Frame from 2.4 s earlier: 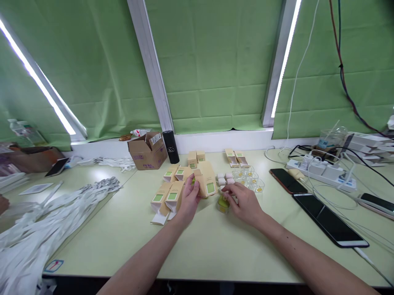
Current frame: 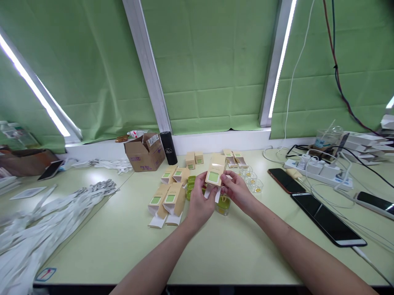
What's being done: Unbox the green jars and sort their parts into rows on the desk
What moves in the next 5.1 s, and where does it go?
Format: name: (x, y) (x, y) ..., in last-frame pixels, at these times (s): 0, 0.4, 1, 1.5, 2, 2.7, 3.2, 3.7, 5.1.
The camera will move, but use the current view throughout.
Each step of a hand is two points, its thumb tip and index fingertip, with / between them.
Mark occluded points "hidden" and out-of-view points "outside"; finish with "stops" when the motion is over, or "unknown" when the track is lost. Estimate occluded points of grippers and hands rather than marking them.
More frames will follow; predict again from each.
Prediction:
tan carton with green label: (215, 173) (217, 173) (217, 175) (221, 179) (218, 181) (219, 179) (208, 154) (219, 158) (220, 158)
left hand: (217, 187)/(210, 173) (209, 185)/(209, 173) (214, 186)/(206, 173) (208, 182)/(212, 181) (213, 183)/(212, 182) (205, 185)/(211, 185) (205, 157)/(202, 163) (218, 157)/(213, 160) (230, 168)/(227, 164)
right hand: (221, 174)/(221, 175) (222, 174)/(218, 179) (223, 173)/(218, 179) (224, 173)/(222, 175) (222, 175)/(219, 178) (237, 180)/(233, 177) (232, 188)/(227, 185) (231, 191)/(225, 188) (230, 192)/(224, 189)

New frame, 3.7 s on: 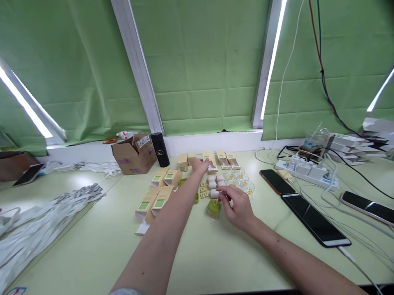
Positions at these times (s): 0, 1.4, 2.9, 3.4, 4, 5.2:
green jar lid with gold ring: (214, 206) (214, 206) (215, 206) (208, 195) (211, 193) (206, 199)
clear plastic jar body: (214, 214) (214, 214) (214, 214) (211, 201) (219, 194) (213, 198)
left hand: (210, 159)/(206, 163) (223, 170)/(220, 167) (209, 217)/(218, 198) (210, 199)/(204, 186) (203, 192)/(203, 188) (208, 206)/(208, 189)
right hand: (223, 195)/(216, 193) (221, 196)/(215, 194) (225, 191)/(221, 190) (218, 194)/(214, 192) (223, 190)/(216, 192) (216, 204)/(211, 191)

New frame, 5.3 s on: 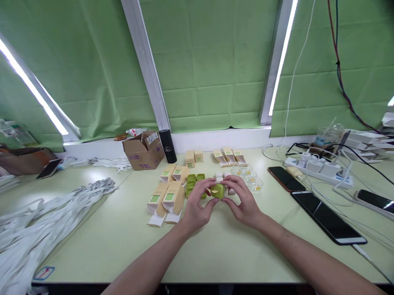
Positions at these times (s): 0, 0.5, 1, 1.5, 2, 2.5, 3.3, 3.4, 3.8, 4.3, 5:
green jar lid with gold ring: (217, 191) (218, 193) (201, 180) (200, 180) (200, 180) (200, 181) (200, 181) (199, 181) (200, 181) (210, 184) (209, 185)
clear plastic jar body: (223, 191) (225, 193) (225, 186) (231, 176) (260, 193) (259, 196) (255, 194) (255, 194) (258, 194) (261, 194) (261, 194)
small white inner bottle: hidden hidden (206, 181) (206, 181) (206, 180) (206, 182) (206, 182) (206, 182) (207, 181) (217, 184) (214, 181)
left hand: (217, 198)/(217, 185) (213, 193)/(216, 195) (198, 177)/(196, 180) (198, 178)/(196, 181) (198, 177)/(196, 180) (199, 177)/(196, 181) (198, 177)/(196, 181) (198, 177)/(196, 181) (200, 179)/(197, 182) (205, 181)/(202, 181) (210, 189)/(207, 178)
right hand: (226, 197)/(221, 184) (221, 201)/(218, 185) (226, 192)/(225, 179) (237, 179)/(237, 181) (268, 194)/(265, 201) (269, 195)/(265, 199) (254, 199)/(249, 190) (254, 199)/(249, 191) (228, 188)/(221, 176) (212, 191)/(213, 180) (213, 193)/(213, 182)

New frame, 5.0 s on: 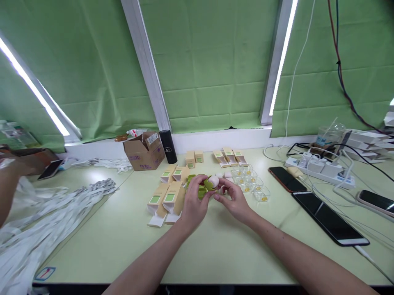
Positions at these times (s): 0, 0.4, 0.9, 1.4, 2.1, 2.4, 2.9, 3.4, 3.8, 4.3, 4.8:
small white inner bottle: (214, 181) (209, 176) (214, 182) (216, 185) (215, 187) (216, 187) (214, 187) (213, 188) (217, 186) (226, 176) (225, 177)
left hand: (210, 190)/(207, 179) (205, 181)/(206, 176) (213, 189)/(208, 178) (213, 191)/(208, 176) (212, 189)/(213, 181) (212, 189)/(213, 182) (209, 188)/(213, 183) (209, 188)/(212, 183) (216, 193)/(214, 181) (212, 190)/(210, 179) (208, 187)/(201, 174)
right hand: (214, 194)/(213, 183) (217, 190)/(215, 182) (219, 187)/(216, 176) (219, 189)/(212, 179) (217, 193)/(210, 181) (217, 192)/(210, 181) (216, 191)/(209, 182) (216, 191)/(211, 182) (218, 188)/(214, 182) (230, 174)/(223, 174) (224, 180)/(221, 172)

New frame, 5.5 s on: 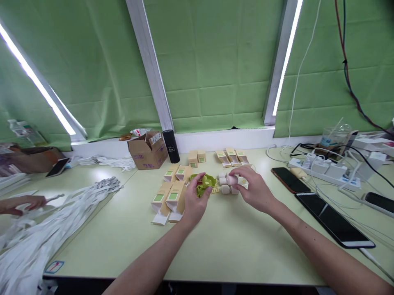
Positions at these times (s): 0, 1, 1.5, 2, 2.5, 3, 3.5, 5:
green jar lid with gold ring: (209, 181) (210, 182) (210, 182) (211, 182) (213, 184) (212, 182) (216, 188) (220, 190)
small white inner bottle: (232, 179) (235, 196) (235, 195) (235, 194) (235, 195) hidden hidden hidden
left hand: (210, 187)/(204, 175) (212, 188)/(205, 176) (212, 188)/(206, 176) (212, 188)/(206, 176) (215, 191)/(208, 179) (215, 189)/(205, 181) (216, 190)/(210, 201) (213, 190)/(214, 189)
right hand: (237, 184)/(231, 178) (241, 199)/(232, 196) (245, 200)/(236, 199) (247, 200)/(238, 200) (236, 190)/(230, 185) (217, 199)/(217, 178) (216, 197)/(219, 183) (222, 197)/(220, 183)

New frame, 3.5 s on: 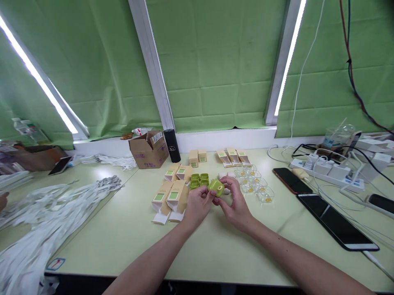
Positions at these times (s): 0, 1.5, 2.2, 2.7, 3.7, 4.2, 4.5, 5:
green jar lid with gold ring: (217, 188) (220, 189) (221, 191) (225, 184) (218, 187) (221, 193) stops
left hand: (216, 190)/(211, 201) (214, 189)/(215, 189) (215, 191)/(216, 191) (212, 188)/(209, 178) (220, 194)/(217, 181) (221, 197)/(223, 185) stops
right hand: (217, 197)/(220, 183) (223, 197)/(221, 183) (222, 198)/(220, 184) (225, 189)/(223, 177) (227, 192)/(222, 183) (227, 191)/(219, 192) (227, 191)/(220, 192) (228, 189)/(223, 193)

